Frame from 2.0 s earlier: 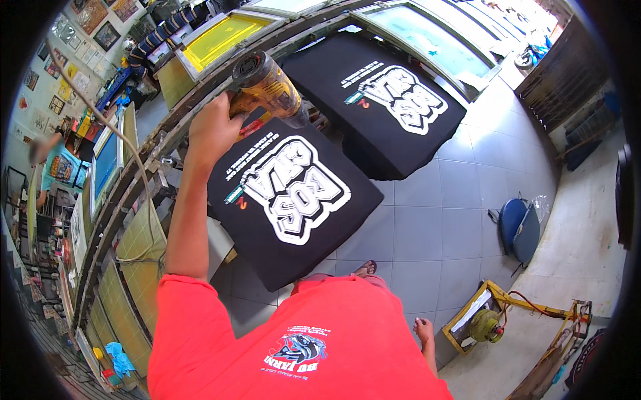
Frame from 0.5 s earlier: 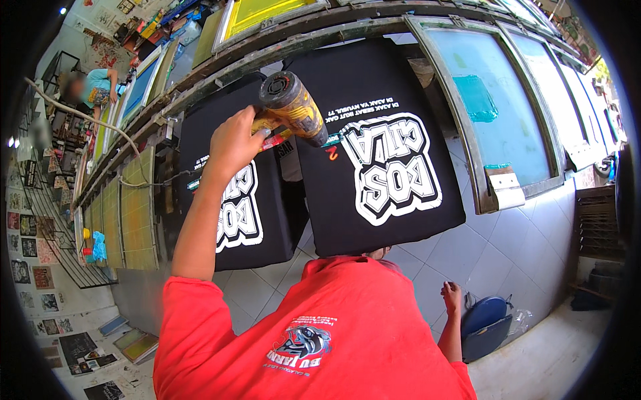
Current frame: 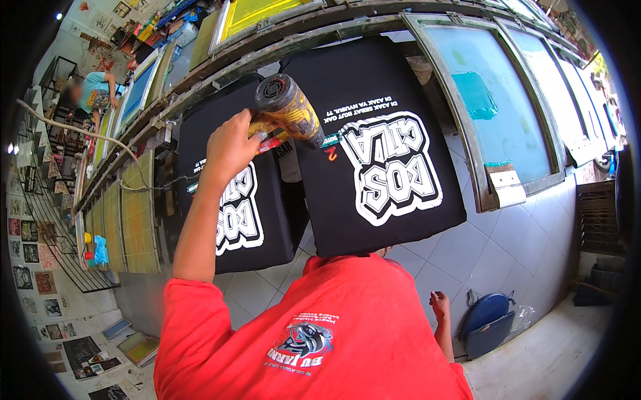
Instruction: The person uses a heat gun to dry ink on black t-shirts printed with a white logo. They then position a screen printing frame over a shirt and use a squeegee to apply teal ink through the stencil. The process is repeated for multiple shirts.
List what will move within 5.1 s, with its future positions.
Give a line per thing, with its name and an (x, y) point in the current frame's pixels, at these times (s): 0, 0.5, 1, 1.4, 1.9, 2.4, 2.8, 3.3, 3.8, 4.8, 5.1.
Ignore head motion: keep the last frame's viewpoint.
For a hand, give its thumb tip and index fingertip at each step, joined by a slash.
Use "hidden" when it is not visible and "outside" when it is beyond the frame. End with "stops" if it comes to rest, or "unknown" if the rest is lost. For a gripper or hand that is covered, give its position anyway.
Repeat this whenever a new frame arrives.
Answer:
yellow corded heat gun: (285, 110) (290, 107) (296, 109) (296, 105) (290, 105) (306, 104) (315, 100) (317, 100) (302, 100) (312, 102) (310, 102)
left hand: (258, 134)/(250, 121) (262, 131)/(254, 119) (266, 132)/(257, 120) (268, 130)/(260, 117) (262, 130)/(253, 118) (276, 125)/(267, 113) (286, 121)/(280, 104) (288, 121)/(281, 105) (272, 122)/(264, 107) (282, 123)/(274, 109) (282, 124)/(272, 110)

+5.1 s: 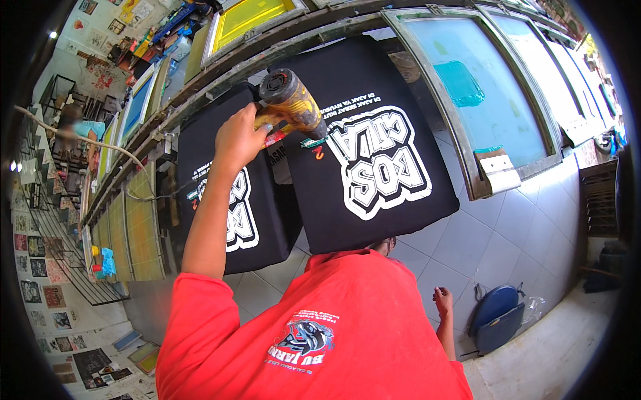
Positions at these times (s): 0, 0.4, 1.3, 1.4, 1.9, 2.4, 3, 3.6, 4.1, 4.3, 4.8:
yellow corded heat gun: (289, 104) (272, 111) (277, 113) (292, 109) (158, 169) (97, 265) (113, 311) (98, 319) (92, 280) (93, 266) (102, 246)
left hand: (264, 127)/(255, 115) (248, 133)/(238, 123) (253, 136)/(242, 126) (265, 133)/(253, 123) (149, 197)/(136, 186) (106, 287)/(102, 283) (123, 320)/(124, 312) (107, 325)/(106, 317) (99, 287)/(99, 281) (99, 271)/(100, 266) (107, 251)/(109, 246)
right hand: (436, 288)/(434, 290) (437, 288)/(435, 291) (439, 285)/(438, 287) (441, 281)/(440, 283) (436, 285)/(435, 287) (352, 281)/(355, 281) (169, 298)/(156, 284) (160, 287)/(155, 282) (131, 263)/(132, 259) (121, 240)/(122, 236) (125, 224)/(127, 220)

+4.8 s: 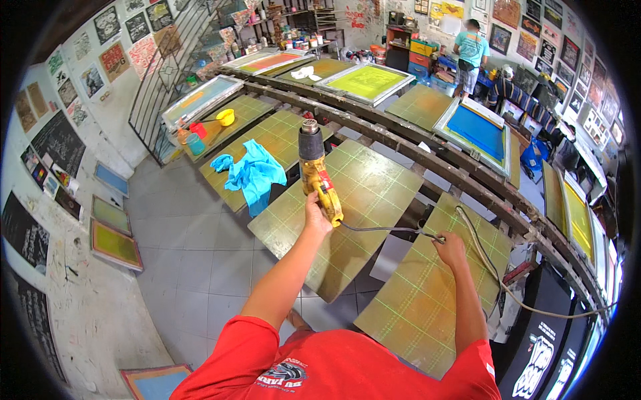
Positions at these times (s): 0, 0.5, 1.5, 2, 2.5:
yellow corded heat gun: (316, 173) (346, 159) (352, 152) (355, 157) (360, 154)
left hand: (315, 189)/(328, 190) (344, 175)/(355, 176) (351, 163)/(363, 165) (349, 166)/(361, 164) (356, 167)/(369, 171)
right hand: (435, 244)/(439, 240) (475, 329)/(477, 328) (475, 275)/(474, 264) (432, 212)/(440, 205) (372, 171)/(377, 163)

